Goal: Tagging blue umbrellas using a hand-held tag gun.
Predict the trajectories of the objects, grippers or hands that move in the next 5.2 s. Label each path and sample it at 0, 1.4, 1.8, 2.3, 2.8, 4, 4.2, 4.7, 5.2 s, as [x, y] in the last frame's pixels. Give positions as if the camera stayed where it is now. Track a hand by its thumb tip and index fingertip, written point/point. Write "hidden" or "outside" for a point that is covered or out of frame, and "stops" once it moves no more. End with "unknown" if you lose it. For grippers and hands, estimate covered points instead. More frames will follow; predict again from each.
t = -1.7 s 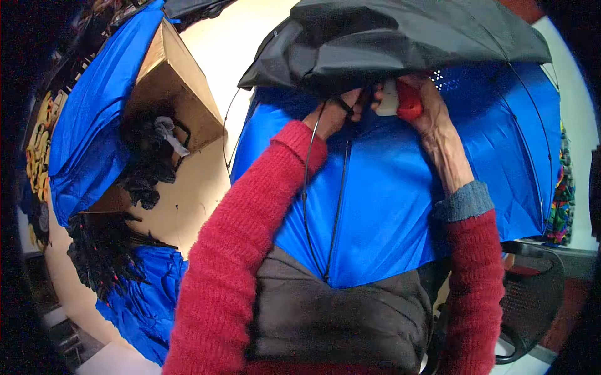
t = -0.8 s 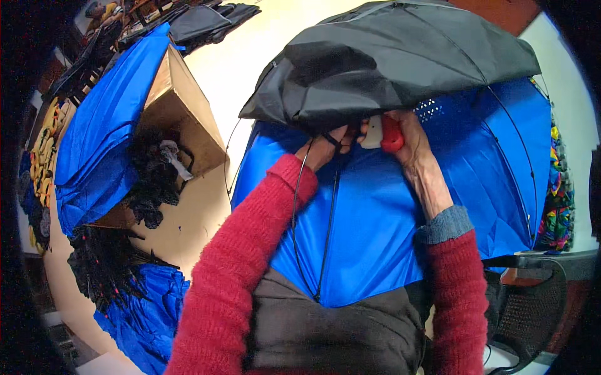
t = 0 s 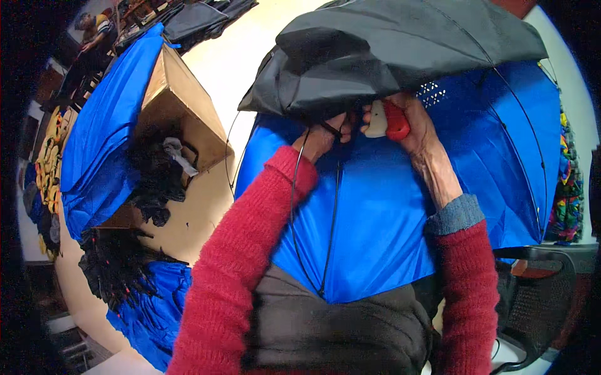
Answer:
red and white tag gun: [387, 118] [387, 121] [389, 120] [389, 119] [388, 119] [451, 208] [442, 249] [411, 289] [387, 301]
blue and black umbrella: [399, 150] [397, 153] [396, 155] [396, 157] [399, 157] [470, 120] [458, 114] [432, 105] [416, 101]
left hand: [352, 94]/[358, 111] [349, 100]/[357, 112] [350, 99]/[352, 114] [346, 97]/[357, 113] [353, 98]/[351, 118] [338, 160]/[337, 156] [338, 170]/[340, 161] [320, 173]/[328, 178] [294, 187]/[296, 196]
right hand: [385, 92]/[369, 94] [383, 93]/[368, 94] [384, 93]/[369, 94] [382, 90]/[369, 91] [379, 91]/[370, 96] [441, 237]/[424, 199] [429, 286]/[410, 250] [410, 329]/[380, 296] [402, 328]/[365, 313]

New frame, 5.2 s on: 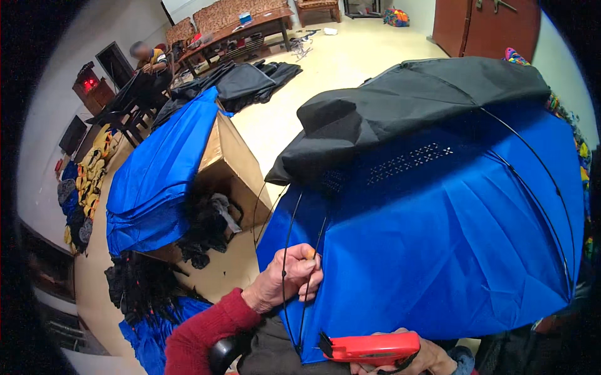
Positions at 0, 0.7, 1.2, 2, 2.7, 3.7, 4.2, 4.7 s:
red and white tag gun: [373, 349] [371, 355] outside [444, 273] [428, 258] [464, 278] [446, 282] [433, 291]
blue and black umbrella: [413, 192] [434, 186] [471, 207] [473, 106] [442, 94] outside outside outside
left hand: [314, 260]/[316, 266] [307, 251]/[327, 253] [298, 263]/[320, 253] [332, 26]/outside outside outside/[349, 2] unknown
right hand: [381, 371]/[354, 356] outside/[355, 358] outside [430, 298]/[428, 273] [423, 260]/[423, 247] [436, 301]/[450, 276] [410, 320]/[418, 298] [398, 317]/[406, 296]

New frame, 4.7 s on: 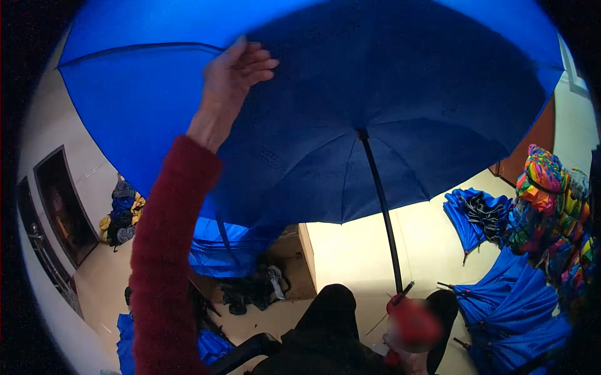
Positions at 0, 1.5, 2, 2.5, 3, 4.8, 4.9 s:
red and white tag gun: [411, 326] [412, 334] [412, 327] [414, 338] [405, 363] [426, 357] [427, 357]
blue and black umbrella: [343, 117] [337, 113] [348, 120] [368, 99] [390, 82] [385, 316] [386, 315]
left hand: [242, 39]/[259, 48] [305, 90]/[298, 111] [304, 95]/[308, 115] [382, 109]/[405, 118] [407, 97]/[431, 104] [380, 321]/[370, 329] [381, 320]/[370, 328]
right hand: [385, 338]/[394, 329] [393, 345]/[397, 326] [385, 341]/[397, 327] [388, 355]/[405, 326] [375, 369]/[384, 340] [411, 374]/[412, 363] [412, 374]/[413, 360]

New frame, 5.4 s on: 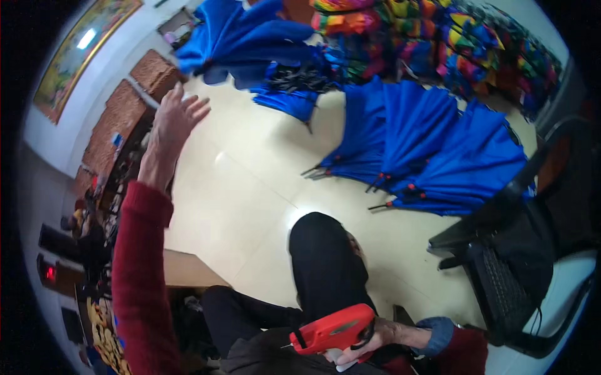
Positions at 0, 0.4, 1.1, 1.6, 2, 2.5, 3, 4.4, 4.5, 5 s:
red and white tag gun: [334, 333] [400, 240] [375, 197] [409, 202] [382, 294] [371, 256] [243, 287] [177, 171] [163, 152] [164, 209]
blue and black umbrella: [239, 42] [278, 87] [278, 87] [278, 87] [278, 87] [278, 87] [278, 87] hidden hidden hidden
blue and black umbrella: [418, 131] [418, 131] [411, 132] [412, 142] [385, 167] [368, 185] [237, 113] [165, 82] [149, 94] [130, 130]
left hand: [194, 97]/[211, 102] [348, 239]/[354, 225] [359, 235]/[355, 225] [339, 227]/[337, 221] [375, 248]/[379, 251] [319, 272]/[319, 283] [214, 325]/[226, 311] [196, 337]/[215, 344] [202, 351]/[217, 356] [215, 331]/[227, 335]
right hand: [342, 362]/[319, 343] [395, 245]/[386, 246] [371, 196]/[371, 192] [400, 209]/[398, 201] [379, 311]/[364, 297] [372, 262]/[359, 253] [249, 321]/[234, 287] [166, 178]/[169, 173] [153, 162]/[157, 154] [161, 221]/[160, 199]

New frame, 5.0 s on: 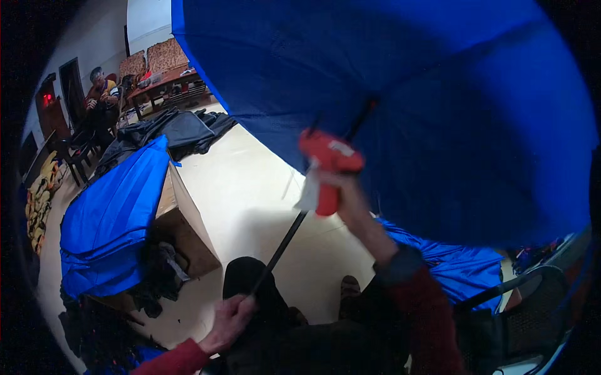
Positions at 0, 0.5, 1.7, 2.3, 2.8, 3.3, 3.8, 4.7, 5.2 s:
red and white tag gun: [327, 167] [310, 201] [442, 270] [443, 158] [453, 165] [421, 203] [473, 126] [412, 289] [438, 277]
blue and black umbrella: [380, 103] [331, 91] [349, 165] [365, 169] [363, 166] [339, 169] [320, 160] [343, 217] [349, 225]
left hand: [252, 298]/[255, 309] [284, 254]/[282, 249] [223, 170]/[226, 164] [227, 162]/[231, 164] [253, 213]/[253, 214] [242, 253]/[243, 250] [315, 228]/[309, 228] [242, 270]/[249, 259] [277, 212]/[282, 202]
right hand: [320, 173]/[322, 156] [300, 210]/[303, 200] [411, 279]/[418, 257] [427, 147]/[427, 138] [442, 162]/[437, 150] [401, 219]/[404, 208] [464, 128]/[457, 121] [389, 303]/[396, 295] [417, 291]/[425, 282]

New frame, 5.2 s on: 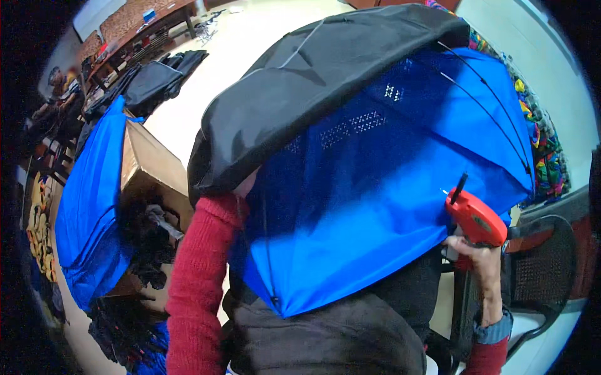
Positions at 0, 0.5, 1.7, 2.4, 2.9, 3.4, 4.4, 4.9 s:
red and white tag gun: [475, 225] [507, 223] [363, 42] [364, 174] [336, 164] [326, 175] [330, 175] [351, 202]
blue and black umbrella: [362, 155] [371, 170] [384, 168] [367, 204] [366, 201] [361, 199] [360, 196] [367, 168]
left hand: [262, 146]/[267, 131] [296, 145]/[316, 145] [305, 145]/[319, 130] [291, 156]/[303, 150] [296, 159]/[304, 146] [299, 163]/[302, 148] [288, 160]/[296, 167] [272, 186]/[298, 192]
right hand: [451, 241]/[459, 229] [507, 229]/[484, 199] [336, 61]/[334, 44] [347, 181]/[342, 174] [328, 163]/[321, 163] [319, 166]/[310, 167] [324, 156]/[314, 161] [340, 209]/[330, 202]

